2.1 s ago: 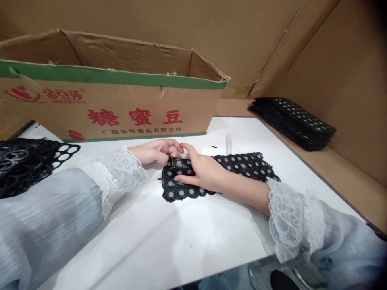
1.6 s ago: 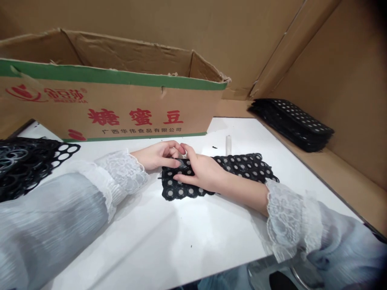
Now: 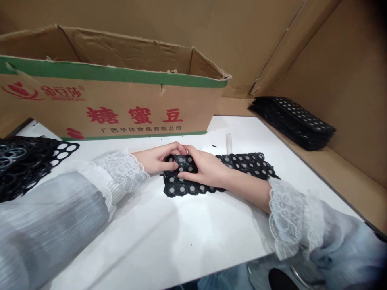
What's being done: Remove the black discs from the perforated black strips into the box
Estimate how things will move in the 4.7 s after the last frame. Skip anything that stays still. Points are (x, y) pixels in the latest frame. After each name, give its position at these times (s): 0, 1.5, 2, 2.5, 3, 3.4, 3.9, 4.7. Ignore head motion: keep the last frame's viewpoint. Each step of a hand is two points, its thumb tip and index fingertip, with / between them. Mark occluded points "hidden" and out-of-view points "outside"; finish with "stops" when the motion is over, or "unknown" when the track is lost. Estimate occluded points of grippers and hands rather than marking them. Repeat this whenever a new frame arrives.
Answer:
left hand: (179, 166)/(187, 157) (180, 177)/(189, 157) (180, 174)/(188, 155) (180, 167)/(188, 149) (177, 168)/(185, 155) (185, 170)/(188, 154) (178, 170)/(184, 157) (188, 163)/(180, 148)
right hand: (180, 174)/(180, 149) (181, 176)/(180, 149) (185, 160)/(184, 146) (187, 156)/(186, 144) (190, 153)/(187, 141) (188, 155)/(187, 143) (188, 155)/(188, 143) (189, 153)/(187, 146)

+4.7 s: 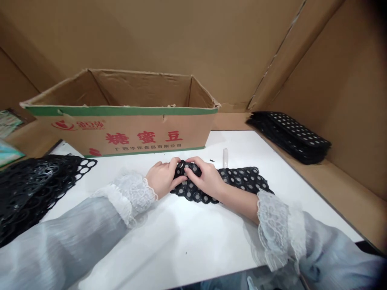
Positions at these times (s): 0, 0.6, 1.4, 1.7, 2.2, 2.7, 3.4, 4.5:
perforated black strip: (215, 183) (216, 184) (219, 186) (219, 186) (217, 185) (216, 188) (224, 186) (216, 194)
left hand: (186, 177)/(180, 163) (180, 170)/(180, 163) (187, 172)/(183, 162) (183, 163)/(183, 164) (171, 149)/(171, 154) (134, 55)/(127, 73) (194, 174)/(190, 162) (85, 62)/(88, 59)
right hand: (187, 169)/(185, 162) (184, 170)/(184, 174) (187, 165)/(186, 168) (186, 167)/(186, 167) (186, 167)/(187, 168) (191, 165)/(191, 171) (198, 157)/(195, 161) (192, 166)/(196, 173)

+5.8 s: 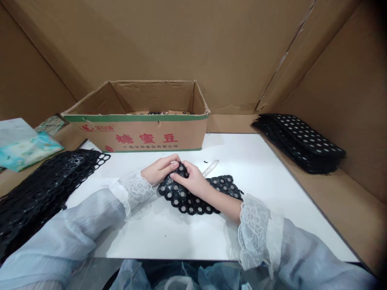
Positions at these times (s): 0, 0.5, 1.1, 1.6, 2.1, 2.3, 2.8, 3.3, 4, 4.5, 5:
left hand: (180, 163)/(179, 169) (110, 104)/(116, 106) (173, 162)/(169, 153) (179, 164)/(175, 174) (179, 165)/(172, 174) (178, 164)/(173, 173) (173, 173)/(175, 166) (182, 178)/(175, 170) (135, 135)/(139, 138) (128, 109)/(124, 97) (182, 173)/(182, 163)
right hand: (171, 175)/(177, 173) (176, 176)/(184, 179) (185, 164)/(187, 163) (184, 165)/(188, 165) (183, 166)/(186, 165) (183, 166)/(186, 165) (183, 168)/(184, 165) (184, 167)/(185, 165) (178, 174)/(178, 177) (181, 169)/(188, 175) (184, 168)/(184, 173)

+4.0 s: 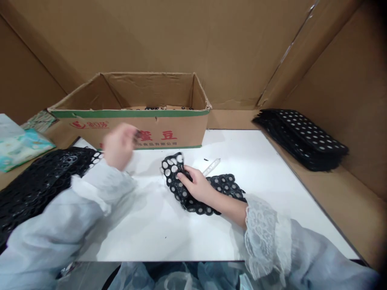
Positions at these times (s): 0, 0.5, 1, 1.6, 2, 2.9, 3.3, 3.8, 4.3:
perforated black strip: (200, 193) (196, 195) (200, 194) (199, 195) (197, 195) (199, 191) (205, 191) (202, 185) (201, 186)
left hand: (131, 132)/(136, 135) (122, 104)/(118, 91) (182, 172)/(182, 162) (182, 174)/(181, 172) (176, 168)/(179, 170) (139, 118)/(141, 118) (180, 177)/(180, 173) (179, 166)/(173, 173) (174, 165)/(170, 175)
right hand: (179, 173)/(178, 177) (182, 169)/(189, 174) (185, 167)/(185, 173) (181, 169)/(185, 172) (179, 171)/(184, 173) (188, 163)/(191, 163) (181, 172)/(189, 164) (181, 172)/(188, 168) (180, 174)/(186, 170)

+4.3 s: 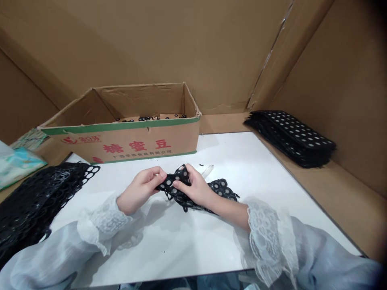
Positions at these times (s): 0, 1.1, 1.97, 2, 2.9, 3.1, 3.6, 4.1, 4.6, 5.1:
perforated black strip: (197, 193) (189, 196) (195, 193) (194, 193) (188, 194) (188, 193) (197, 199) (197, 197) (195, 199) (191, 201)
left hand: (168, 174)/(165, 184) (102, 103)/(96, 106) (176, 192)/(179, 180) (175, 191)/(179, 180) (80, 114)/(85, 110) (105, 106)/(99, 100) (185, 192)/(178, 181) (185, 195)/(180, 176) (178, 186)/(179, 182) (150, 154)/(154, 156)
right hand: (175, 182)/(181, 177) (173, 195)/(178, 194) (173, 195)/(173, 186) (173, 196)/(172, 186) (173, 196)/(176, 183) (172, 197)/(178, 178) (179, 200)/(177, 187) (177, 186)/(176, 186) (177, 181)/(180, 188) (174, 194)/(179, 191)

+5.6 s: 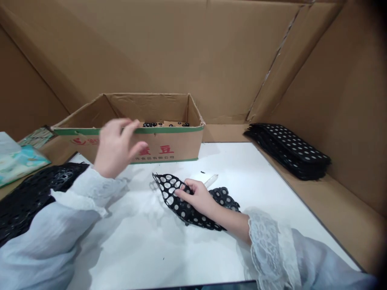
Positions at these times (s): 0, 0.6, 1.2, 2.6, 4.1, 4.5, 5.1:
perforated black strip: (195, 205) (186, 203) (196, 209) (197, 204) (194, 200) (196, 196) (201, 199)
left hand: (150, 145)/(143, 125) (135, 134)/(128, 130) (190, 214)/(179, 198) (178, 175)/(179, 178) (118, 120)/(120, 115) (152, 150)/(154, 145) (182, 177)/(182, 182)
right hand: (176, 190)/(182, 194) (178, 188)/(182, 192) (188, 179)/(191, 181) (186, 181)/(189, 184) (187, 180)/(188, 184) (194, 174)/(192, 175) (194, 171)/(193, 173)

